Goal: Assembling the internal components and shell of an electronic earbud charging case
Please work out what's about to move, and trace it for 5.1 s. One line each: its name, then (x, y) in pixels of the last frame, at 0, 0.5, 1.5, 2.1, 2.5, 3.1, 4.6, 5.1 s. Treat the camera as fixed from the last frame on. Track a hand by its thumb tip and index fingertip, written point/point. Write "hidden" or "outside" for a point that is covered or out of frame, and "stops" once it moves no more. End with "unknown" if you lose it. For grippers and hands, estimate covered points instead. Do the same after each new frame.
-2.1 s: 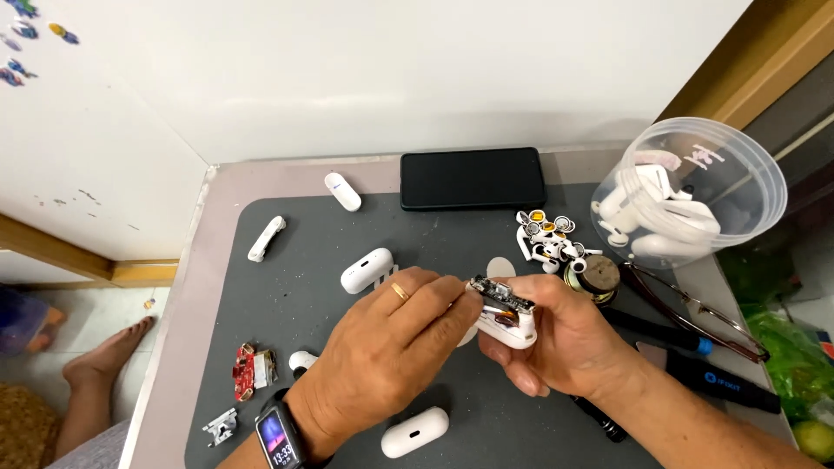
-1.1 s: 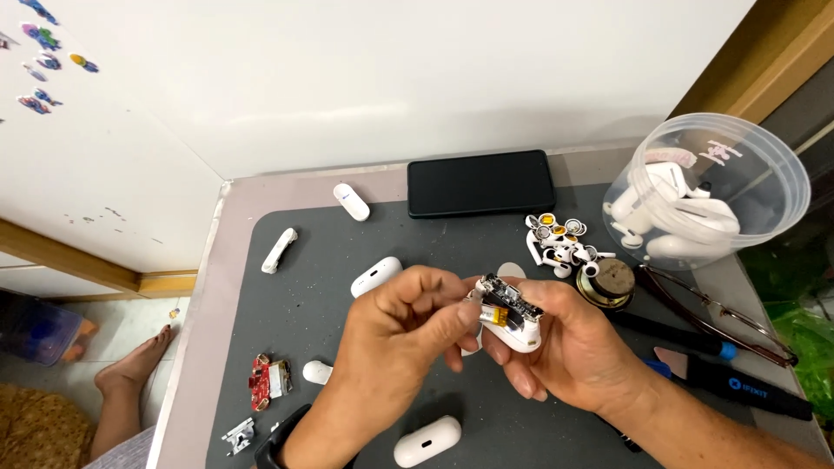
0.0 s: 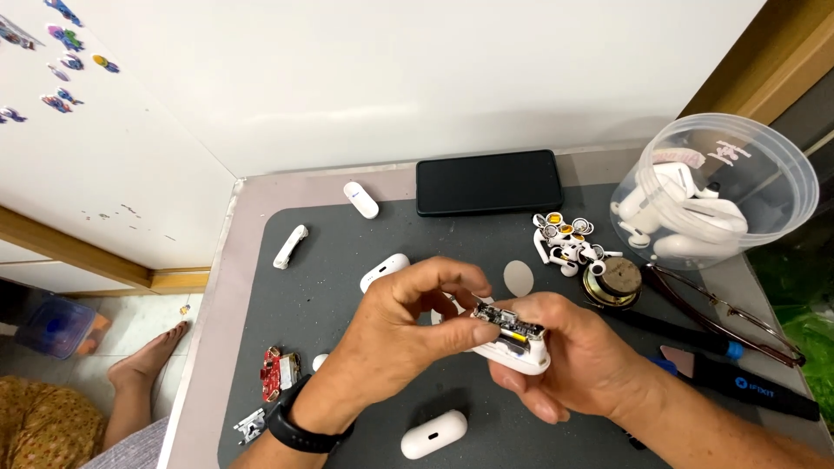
white earbud case insert with circuit board and lid: (509, 336) (516, 312) (515, 285) (506, 291) (507, 290) (510, 297) (500, 292) (503, 282)
white earbud case outer shell: (434, 434) (434, 434) (438, 270) (471, 275) (465, 272) (465, 288) (478, 275) (488, 263)
left hand: (492, 331)/(483, 292) (465, 292)/(471, 272) (433, 272)/(432, 219) (470, 310)/(456, 230) (466, 309)/(449, 232) (442, 280)/(466, 246) (474, 284)/(463, 236) (485, 275)/(478, 233)
right hand: (516, 308)/(490, 347) (530, 283)/(492, 313) (536, 273)/(490, 256) (525, 285)/(483, 255) (526, 286)/(483, 256) (528, 287)/(477, 268) (513, 291)/(485, 258) (510, 292)/(493, 259)

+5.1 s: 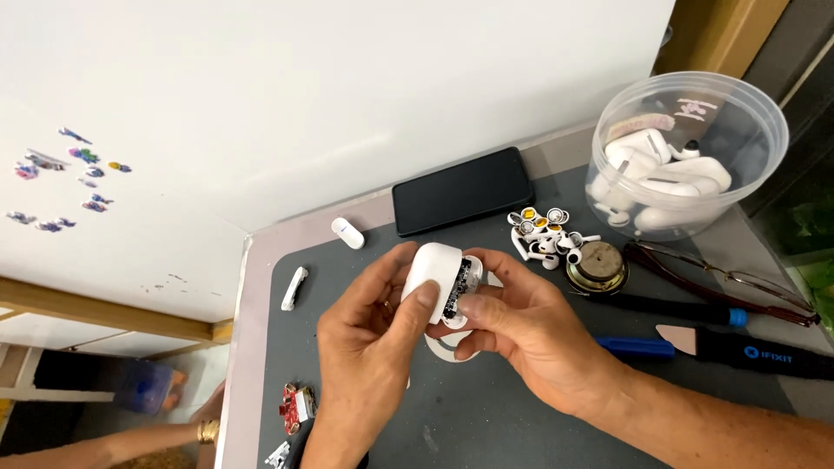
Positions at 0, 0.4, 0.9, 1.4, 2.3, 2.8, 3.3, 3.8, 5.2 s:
white earbud case insert with circuit board and lid: (463, 290) (454, 291) (449, 291) (446, 303) (450, 320) (451, 327) (461, 304) (469, 292) (447, 351)
white earbud case outer shell: (431, 279) (420, 275) (403, 271) (387, 319) (421, 322) (420, 325) (432, 304) (444, 293) (444, 332)
left hand: (427, 291)/(420, 251) (415, 288)/(407, 247) (410, 299)/(383, 236) (394, 332)/(396, 330) (398, 319)/(442, 334) (389, 310)/(436, 326) (455, 340)/(432, 263) (451, 334)/(439, 257) (436, 353)/(425, 305)
right hand: (465, 300)/(453, 269) (457, 319)/(445, 258) (457, 323)/(436, 256) (454, 335)/(434, 266) (448, 356)/(416, 279) (450, 359)/(415, 293) (456, 338)/(428, 271) (463, 323)/(446, 252) (455, 346)/(441, 308)

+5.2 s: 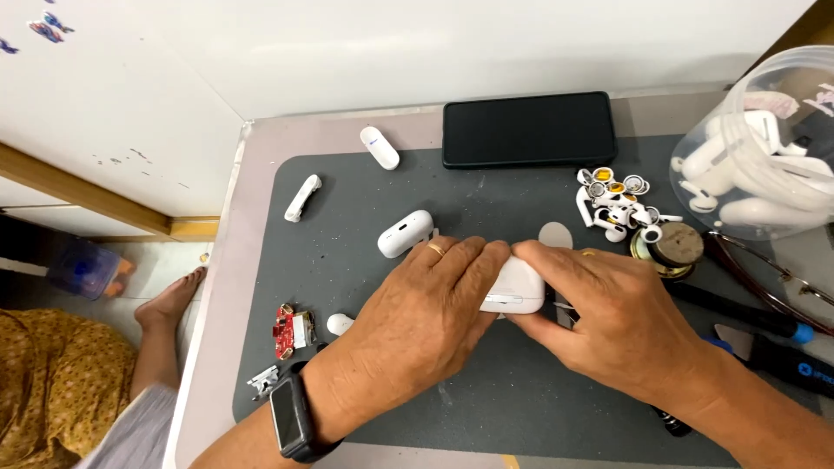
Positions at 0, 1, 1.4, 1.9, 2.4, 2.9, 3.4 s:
white earbud case insert with circuit board and lid: (512, 304) (513, 274) (508, 306) (508, 280) (543, 262) stops
white earbud case outer shell: (512, 281) (527, 297) (495, 313) (522, 299) (553, 287) (557, 290) (530, 276)
left hand: (495, 303)/(505, 246) (483, 257)/(497, 296) (473, 275)/(482, 299) (477, 247)/(496, 288) (479, 241)/(485, 302) (471, 245)/(474, 311) (502, 290)/(504, 285)
right hand: (513, 299)/(517, 253) (536, 303)/(519, 260) (528, 317)/(526, 286) (524, 308)/(519, 267) (579, 276)/(566, 237) (591, 284)/(580, 229) (561, 294)/(560, 247)

